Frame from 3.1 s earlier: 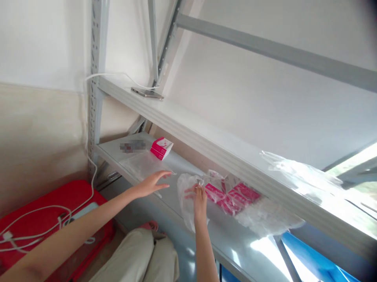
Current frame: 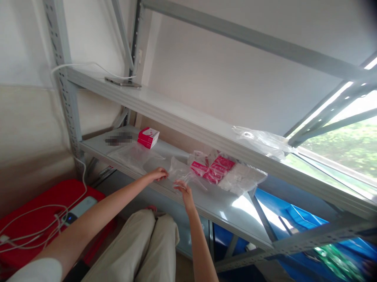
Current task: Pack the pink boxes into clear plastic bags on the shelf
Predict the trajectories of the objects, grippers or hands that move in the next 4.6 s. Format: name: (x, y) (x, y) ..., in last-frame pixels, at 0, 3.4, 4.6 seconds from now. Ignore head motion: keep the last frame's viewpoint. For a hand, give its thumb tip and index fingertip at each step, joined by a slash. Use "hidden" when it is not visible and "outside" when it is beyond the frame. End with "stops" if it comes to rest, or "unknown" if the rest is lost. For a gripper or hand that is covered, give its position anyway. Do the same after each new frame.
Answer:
clear plastic bag: (178, 175) (133, 156) (136, 156)
left hand: (170, 174)/(167, 177) (118, 159)/(124, 168) (133, 162)/(136, 172)
right hand: (179, 185)/(176, 183) (142, 140)/(140, 140) (155, 155)/(157, 148)

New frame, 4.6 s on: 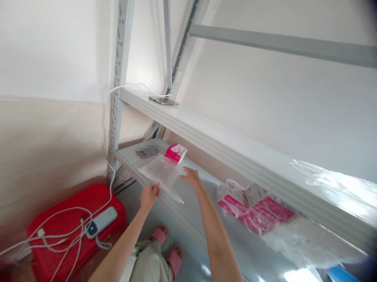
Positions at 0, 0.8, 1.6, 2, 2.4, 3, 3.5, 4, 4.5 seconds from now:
clear plastic bag: (232, 199) (232, 199) (231, 196) (225, 205) (216, 220) (220, 219) (219, 219) (213, 220) (213, 217)
pink and white box: (232, 204) (232, 204) (231, 203) (226, 211) (217, 224) (218, 223) (218, 217) stops
left hand: (159, 183)/(159, 194) (159, 193)/(157, 199) (171, 216)/(167, 213) (208, 206)/(201, 201) (221, 211)/(225, 208) unknown
right hand: (181, 176)/(183, 168) (184, 182)/(185, 172) (238, 188)/(239, 188) unknown

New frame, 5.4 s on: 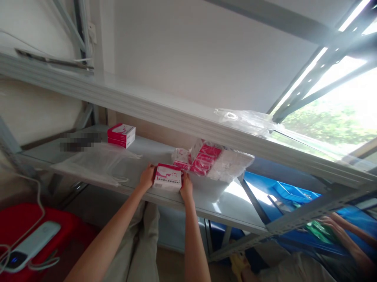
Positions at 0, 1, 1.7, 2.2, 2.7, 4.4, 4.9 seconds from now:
clear plastic bag: (167, 182) (171, 188) (170, 181) (154, 177) (154, 177) (160, 174) (165, 186)
pink and white box: (168, 177) (164, 180) (167, 156) (139, 134) hidden (133, 144) (133, 144)
left hand: (157, 172)/(159, 171) (156, 177)/(160, 173) (145, 172)/(151, 167) (139, 148)/(143, 140) (127, 140)/(131, 133) (134, 172)/(138, 162) (158, 177)/(159, 179)
right hand: (182, 180)/(181, 171) (168, 190)/(169, 168) (169, 155)/(174, 146) unknown

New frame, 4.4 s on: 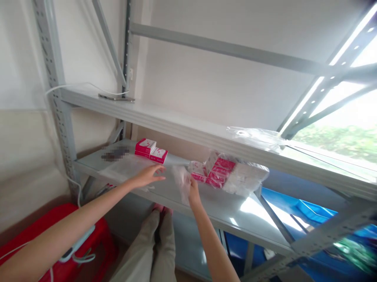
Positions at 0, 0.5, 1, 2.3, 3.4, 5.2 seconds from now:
clear plastic bag: (182, 183) (188, 193) (172, 198) (169, 204) (174, 196) (187, 197)
left hand: (165, 178)/(167, 170) (185, 183)/(185, 184) (176, 175)/(179, 174) (169, 180)/(165, 174) (160, 175)/(155, 174) (177, 198)/(174, 199)
right hand: (182, 180)/(180, 177) (204, 185)/(193, 183) (204, 187)/(196, 188) (196, 200)/(193, 207) (213, 199)/(211, 192) unknown

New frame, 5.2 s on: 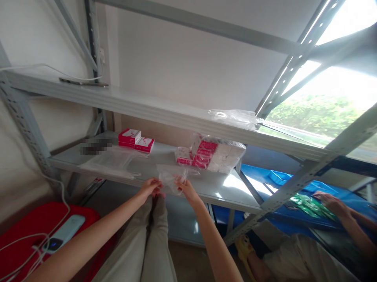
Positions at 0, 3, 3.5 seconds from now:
clear plastic bag: (173, 179) (162, 186) (165, 188)
left hand: (163, 182)/(160, 183) (143, 196)/(144, 202) (160, 198)/(159, 201)

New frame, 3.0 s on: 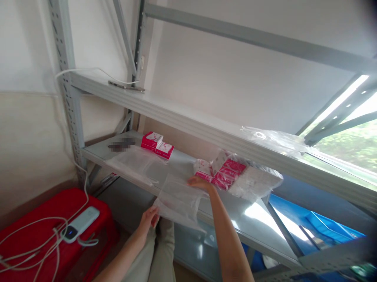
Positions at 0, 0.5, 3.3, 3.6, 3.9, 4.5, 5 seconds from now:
clear plastic bag: (178, 201) (182, 204) (135, 164) stops
clear plastic bag: (203, 169) (203, 169) (191, 172) (193, 190) (191, 186) (190, 187) (188, 191)
pink and white box: (203, 172) (203, 172) (191, 174) (194, 193) (190, 190) stops
left hand: (160, 208)/(159, 215) (177, 216)/(174, 217) unknown
right hand: (187, 185)/(187, 183) (193, 189)/(196, 188) (201, 170)/(197, 170) (195, 183)/(191, 181) (210, 186)/(207, 185) (197, 191)/(197, 186) (197, 207)/(197, 209)

